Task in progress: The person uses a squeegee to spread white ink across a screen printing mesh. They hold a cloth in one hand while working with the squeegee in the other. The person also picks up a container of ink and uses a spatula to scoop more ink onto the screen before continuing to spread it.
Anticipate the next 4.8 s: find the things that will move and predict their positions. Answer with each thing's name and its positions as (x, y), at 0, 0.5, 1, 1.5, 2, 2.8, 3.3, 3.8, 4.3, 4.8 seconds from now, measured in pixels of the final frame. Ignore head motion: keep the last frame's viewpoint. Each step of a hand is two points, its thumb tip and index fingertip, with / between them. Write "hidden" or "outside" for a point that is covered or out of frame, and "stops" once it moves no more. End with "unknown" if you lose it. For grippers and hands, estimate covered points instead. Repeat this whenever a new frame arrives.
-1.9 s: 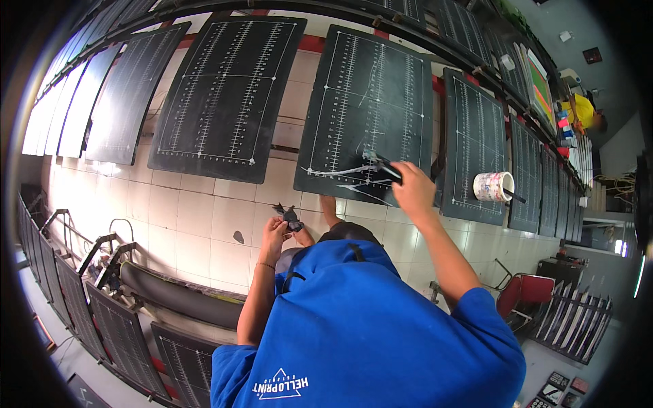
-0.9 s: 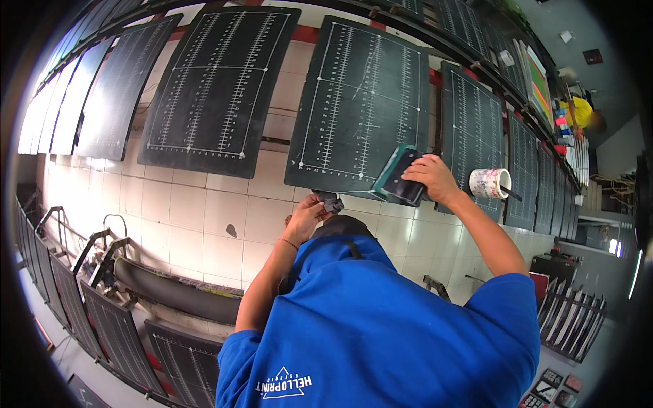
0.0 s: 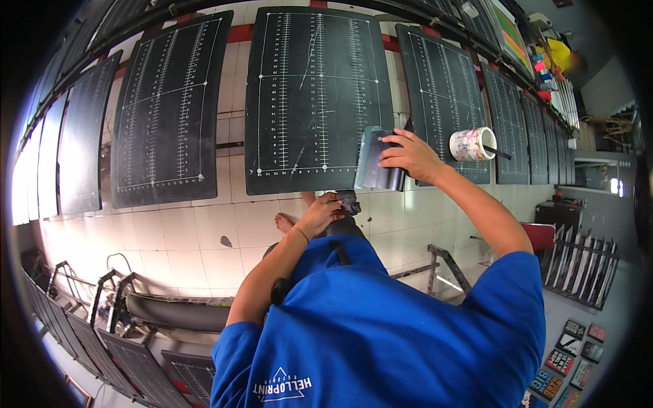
black squeegee with green blade: (380, 160) (367, 143) (378, 187) (370, 179) (373, 160) (371, 133) (373, 167) (350, 40) (365, 23) (304, 37)
small dark cloth: (347, 203) (374, 203) (368, 203) (363, 202) (357, 201) (367, 204) hidden hidden hidden hidden
left hand: (340, 202)/(343, 198) (368, 200)/(372, 195) (353, 204)/(359, 200) (355, 198)/(360, 193) (359, 199)/(363, 193) (357, 202)/(362, 198) (358, 201)/(362, 196) (346, 201)/(353, 201) (326, 204)/(329, 201) (276, 212)/(278, 205)
right hand: (396, 162)/(384, 165) (393, 155)/(379, 139) (388, 209)/(382, 188) (377, 196)/(371, 176) (385, 182)/(379, 157) (384, 149)/(375, 130) (384, 188)/(375, 168) (369, 49)/(359, 38) (373, 35)/(377, 33) (314, 47)/(318, 43)

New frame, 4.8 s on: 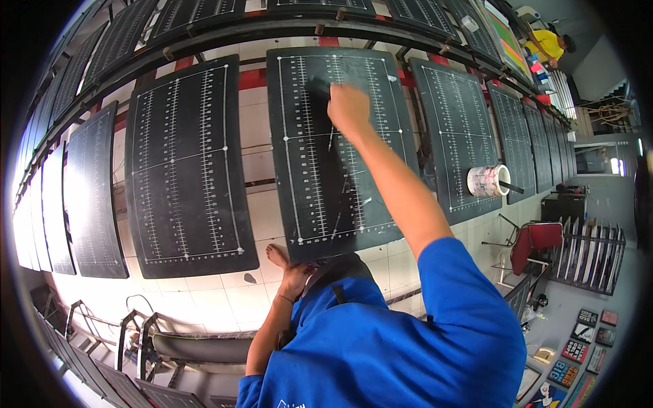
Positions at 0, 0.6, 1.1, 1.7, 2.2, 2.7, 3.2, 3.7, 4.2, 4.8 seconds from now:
black squeegee with green blade: (320, 89) (340, 171) (336, 203) (296, 138) (291, 56) (291, 155) (360, 219) (445, 92) (440, 115) (376, 108)
small dark cloth: hidden (256, 270) (248, 278) (252, 291) (251, 300) (252, 275) (260, 267) (273, 301) (290, 299) (296, 315)
left hand: (308, 262)/(309, 255) (249, 271)/(248, 265) (245, 283)/(243, 279) (253, 299)/(248, 297) (250, 307)/(246, 305) (250, 280)/(249, 277) (259, 272)/(259, 268) (278, 308)/(273, 306) (294, 308)/(288, 306) (296, 321)/(291, 320)
right hand: (333, 99)/(337, 95) (358, 189)/(351, 172) (358, 216)/(340, 201) (314, 148)/(299, 137) (308, 60)/(300, 50) (314, 159)/(297, 149) (383, 211)/(368, 211) (456, 100)/(453, 94) (447, 125)/(450, 118) (397, 112)/(388, 103)

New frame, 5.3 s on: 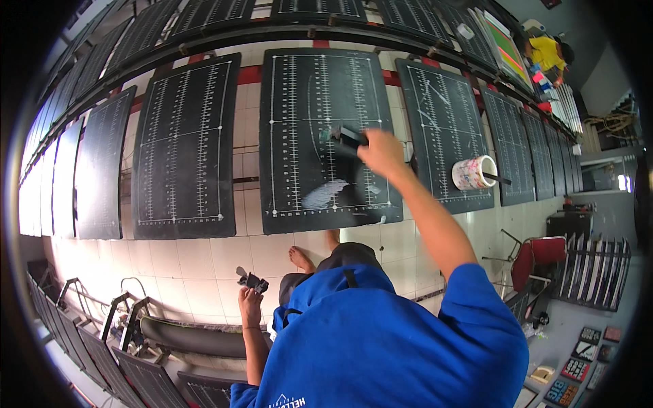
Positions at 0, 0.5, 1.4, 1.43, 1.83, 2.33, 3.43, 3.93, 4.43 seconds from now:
black squeegee with green blade: (347, 140) (306, 95) (319, 120) (325, 94) (319, 112) (312, 125) (428, 95) (460, 120) (451, 87)
small dark cloth: (252, 280) (263, 311) (261, 296) (263, 295) (276, 297) (279, 286) (333, 239) (317, 264) (325, 259)
left hand: (253, 289)/(249, 287) (264, 318)/(260, 316) (262, 301)/(260, 300) (264, 302)/(261, 301) (277, 304)/(273, 304) (280, 292)/(277, 291) (329, 243)/(326, 240) (320, 272)/(314, 270) (327, 266)/(322, 264)
right hand: (364, 147)/(364, 142) (326, 97)/(318, 90) (339, 123)/(331, 114) (341, 105)/(333, 98) (341, 111)/(332, 105) (333, 127)/(325, 122) (444, 99)/(432, 94) (466, 134)/(466, 118) (464, 94)/(459, 85)

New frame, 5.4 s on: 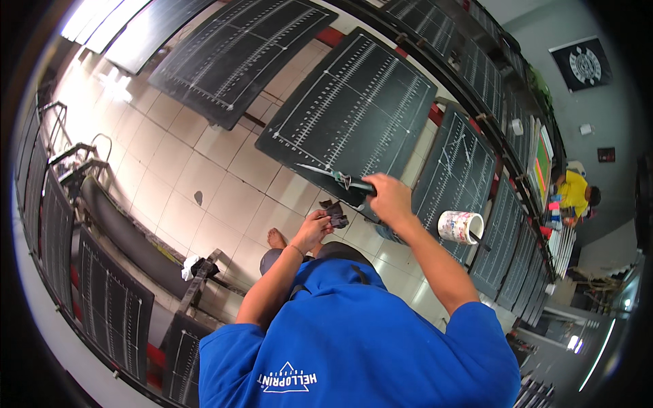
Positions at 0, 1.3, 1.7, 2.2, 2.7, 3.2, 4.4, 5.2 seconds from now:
black squeegee with green blade: (350, 183) (401, 196) (459, 165) (472, 208) (492, 195) (358, 221) (432, 183) (425, 216)
small dark cloth: (334, 214) (363, 224) (360, 227) (335, 241) (342, 226) (300, 222) (245, 192) (226, 198)
left hand: (329, 216)/(328, 213) (361, 230)/(360, 226) (358, 233)/(357, 229) (335, 245)/(333, 242) (336, 227)/(338, 223) (293, 224)/(299, 222) (239, 197)/(241, 194) (222, 203)/(222, 200)
right hand: (369, 195)/(363, 179) (420, 189)/(407, 194) (472, 171)/(467, 162) (479, 221)/(479, 208) (496, 216)/(503, 194) (354, 236)/(356, 221) (439, 190)/(442, 191) (433, 223)/(438, 226)

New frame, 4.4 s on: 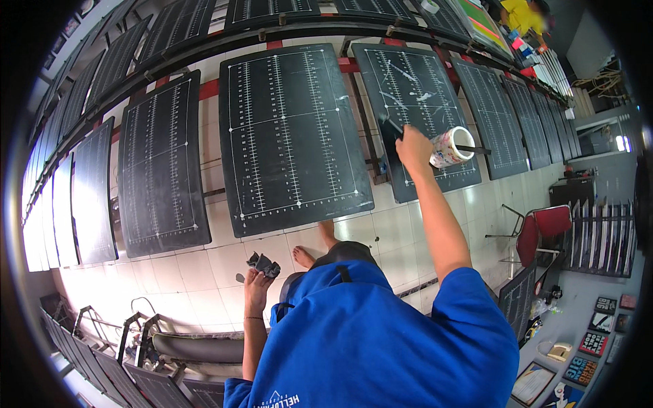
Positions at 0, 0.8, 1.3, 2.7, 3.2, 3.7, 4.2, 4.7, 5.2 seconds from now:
black squeegee with green blade: (392, 133) (410, 161) (326, 175) (350, 139) (298, 66) (314, 38) (226, 136) (265, 245) (356, 194)
small dark cloth: (263, 265) (255, 280) (269, 270) (278, 268) (284, 302) (284, 318) (246, 310) (239, 270) (185, 150)
left hand: (262, 273)/(261, 269) (256, 286)/(253, 284) (269, 276)/(268, 271) (278, 274)/(276, 274) (288, 307)/(285, 307) (290, 329)/(286, 330) (248, 314)/(247, 316) (235, 275)/(235, 272) (183, 154)/(181, 150)
right hand: (402, 134)/(406, 131) (421, 164)/(428, 160) (349, 180)/(341, 168) (366, 137)/(358, 128) (317, 67)/(311, 64) (322, 44)/(323, 44) (241, 135)/(241, 133) (288, 251)/(273, 238) (365, 211)/(366, 202)

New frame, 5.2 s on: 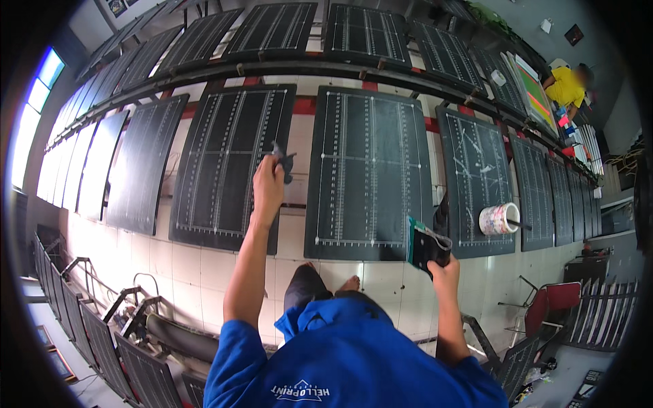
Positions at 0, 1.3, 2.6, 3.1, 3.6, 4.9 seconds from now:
black squeegee with green blade: (428, 246) (472, 240) (519, 232) (551, 218) (554, 265) (542, 235)
small dark cloth: (283, 162) (300, 196) (421, 258) (429, 154) (419, 107) (322, 309)
left hand: (279, 165)/(278, 161) (300, 207)/(298, 199) (428, 265)/(424, 261) (430, 169)/(431, 162) (415, 107)/(416, 107) (322, 310)/(321, 308)
right hand: (432, 262)/(433, 254) (477, 254)/(475, 241) (527, 243)/(525, 222) (556, 232)/(557, 214) (556, 272)/(560, 269) (545, 241)/(544, 233)

